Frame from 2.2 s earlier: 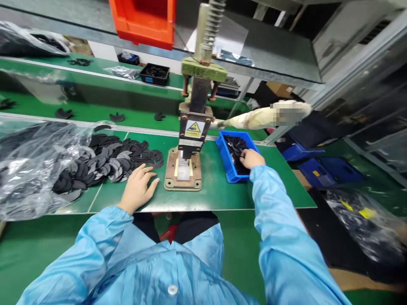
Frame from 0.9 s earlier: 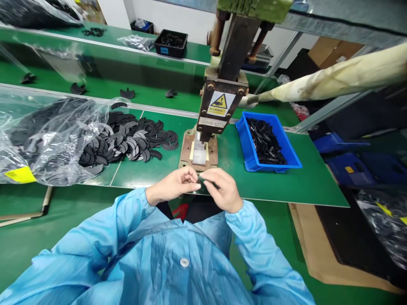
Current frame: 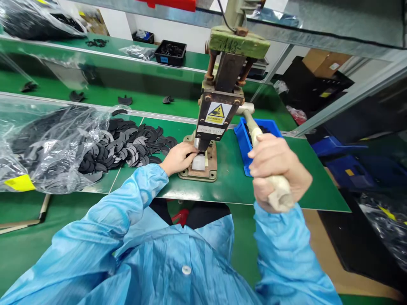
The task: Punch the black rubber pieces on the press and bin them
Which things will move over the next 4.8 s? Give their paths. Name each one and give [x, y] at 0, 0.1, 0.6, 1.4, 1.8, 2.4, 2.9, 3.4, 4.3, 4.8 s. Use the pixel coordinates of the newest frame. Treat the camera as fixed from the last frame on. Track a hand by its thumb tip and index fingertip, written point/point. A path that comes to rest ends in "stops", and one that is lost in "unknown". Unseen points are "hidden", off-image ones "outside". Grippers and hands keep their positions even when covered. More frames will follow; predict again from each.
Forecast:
tape-wrapped press lever: [262, 148] [249, 150] [249, 148] [251, 150] [252, 151] [252, 151] [253, 150] [250, 149] [248, 148] [247, 147]
black crescent rubber piece: hidden hidden hidden [178, 134] [188, 142] [193, 155] [197, 152] stops
black crescent rubber piece: hidden hidden hidden hidden hidden hidden hidden [172, 151] [177, 147] [190, 145]
left hand: [195, 153]/[198, 153] [195, 154]/[197, 152] [168, 142]/[172, 134] [174, 136]/[176, 133] [189, 146]/[184, 147] [201, 151]/[194, 149] [197, 141]/[190, 143] [172, 155]/[168, 149] [186, 153]/[171, 151] [193, 147]/[186, 148]
right hand: [255, 178]/[252, 175] [238, 183]/[241, 184] [236, 187]/[236, 189] [238, 185]/[237, 189] [238, 185]/[238, 189] [240, 186]/[239, 189] [239, 186]/[238, 189] [239, 185]/[238, 188] stops

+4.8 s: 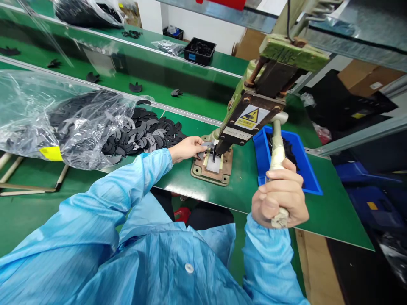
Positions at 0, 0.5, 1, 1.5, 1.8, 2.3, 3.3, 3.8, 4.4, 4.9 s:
tape-wrapped press lever: [278, 159] [277, 158] [277, 158] [277, 157] [278, 157] [369, 116] [406, 117] stops
black crescent rubber piece: [214, 154] [214, 154] [214, 154] [214, 154] [214, 154] [212, 154] [203, 177] [200, 174] [193, 124] [205, 100]
black crescent rubber piece: [209, 146] [207, 144] [209, 143] [210, 144] [209, 145] [201, 156] [186, 179] [189, 187] [196, 131] [205, 103]
left hand: [212, 148]/[204, 148] [213, 150]/[206, 148] [216, 148]/[207, 148] [214, 151]/[207, 149] [215, 152]/[208, 150] [212, 150]/[204, 151] [209, 171]/[197, 171] [204, 175]/[196, 171] [200, 130]/[192, 132] [192, 115]/[191, 113]
right hand: [266, 195]/[263, 199] [267, 195]/[262, 199] [268, 196]/[263, 200] [272, 197]/[263, 201] [273, 197]/[263, 201] [357, 149]/outside [207, 178]/[206, 174] [205, 184]/[202, 180] [241, 184]/[243, 176] [242, 184]/[241, 179]

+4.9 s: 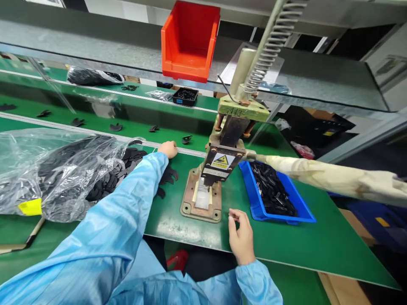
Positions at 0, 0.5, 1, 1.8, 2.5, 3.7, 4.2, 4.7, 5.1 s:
tape-wrapped press lever: [324, 175] [324, 175] [324, 175] [324, 175] [324, 175] [251, 194] [251, 193] [251, 196] [251, 198]
thin black strip: hidden hidden hidden [227, 218] [193, 202] hidden hidden hidden hidden
black crescent rubber piece: hidden hidden hidden hidden hidden hidden [175, 169] [181, 175] [193, 190]
left hand: [178, 150]/[177, 149] [174, 184]/[173, 176] [174, 204]/[178, 194] [179, 203]/[180, 203] [190, 205]/[191, 203] [168, 172]/[172, 167] [172, 170]/[173, 169] [183, 180]/[179, 181] [200, 185]/[191, 185]
right hand: [231, 218]/[229, 212] [245, 210]/[244, 204] [259, 199]/[258, 188] [231, 222]/[231, 215] [230, 217]/[234, 203] [238, 238]/[242, 245] stops

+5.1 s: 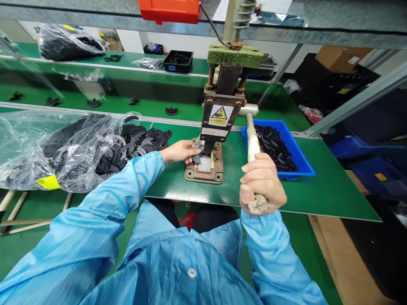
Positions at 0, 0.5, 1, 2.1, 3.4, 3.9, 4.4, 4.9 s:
tape-wrapped press lever: [254, 150] [254, 149] [253, 149] [251, 147] [249, 147] [328, 90] stops
black crescent rubber piece: [196, 157] [199, 156] [204, 155] [204, 155] [204, 155] [199, 154] [201, 180] [196, 181]
black crescent rubber piece: hidden hidden hidden [182, 144] [197, 151] [193, 155] [193, 177] [189, 181]
left hand: [203, 151]/[194, 152] [207, 155]/[202, 152] [189, 159]/[190, 158] [182, 146]/[180, 145] [202, 153]/[195, 153] [196, 152]/[188, 155] [196, 178]/[187, 179] [193, 173]/[186, 172]
right hand: [242, 184]/[245, 190] [242, 184]/[245, 190] [239, 181]/[246, 189] [241, 181]/[245, 188] [243, 182]/[246, 188] [268, 137]/[294, 113] [196, 181]/[198, 179] [199, 186]/[198, 183]

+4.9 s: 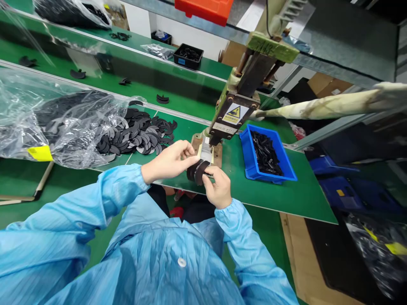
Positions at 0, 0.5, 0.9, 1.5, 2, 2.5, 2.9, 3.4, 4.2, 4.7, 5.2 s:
tape-wrapped press lever: [331, 105] [331, 105] [331, 105] [331, 105] [331, 105] [331, 105] [331, 105] [331, 105] [331, 105] [294, 141] [262, 146]
black crescent rubber piece: [201, 171] [204, 170] [205, 160] [194, 107] stops
black crescent rubber piece: [193, 171] [199, 179] [202, 171] [194, 109] stops
thin black strip: hidden hidden hidden hidden hidden hidden [268, 152] [224, 172] [203, 150] hidden hidden
left hand: [202, 163]/[194, 161] [206, 170]/[193, 169] [206, 162]/[198, 166] [197, 113]/[194, 114] [185, 161]/[187, 162] [184, 164]/[183, 167] [186, 159]/[183, 163] [206, 174]/[211, 163] [199, 150]/[201, 149] [200, 149]/[204, 151] [202, 151]/[206, 152]
right hand: [204, 176]/[203, 173] [204, 180]/[201, 177] [213, 179]/[214, 173] [233, 179]/[231, 175] [255, 169]/[251, 166] [259, 153]/[263, 152] [268, 153]/[268, 152] [231, 170]/[228, 171] [315, 143]/[309, 126] [305, 153]/[295, 158] [248, 177]/[252, 185]

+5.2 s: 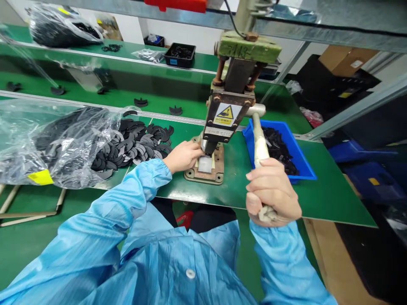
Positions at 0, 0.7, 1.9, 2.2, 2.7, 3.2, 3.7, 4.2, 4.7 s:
black crescent rubber piece: hidden hidden [176, 144] [183, 141] [199, 154] [203, 155] stops
black crescent rubber piece: hidden hidden hidden hidden hidden hidden hidden [166, 147] [176, 143]
left hand: [200, 156]/[204, 157] [172, 140]/[167, 129] [173, 144]/[177, 142] [188, 144]/[184, 144] [205, 150]/[199, 150] [208, 157]/[204, 151] [204, 149]/[200, 148] [163, 149]/[167, 143] [175, 145]/[174, 145]

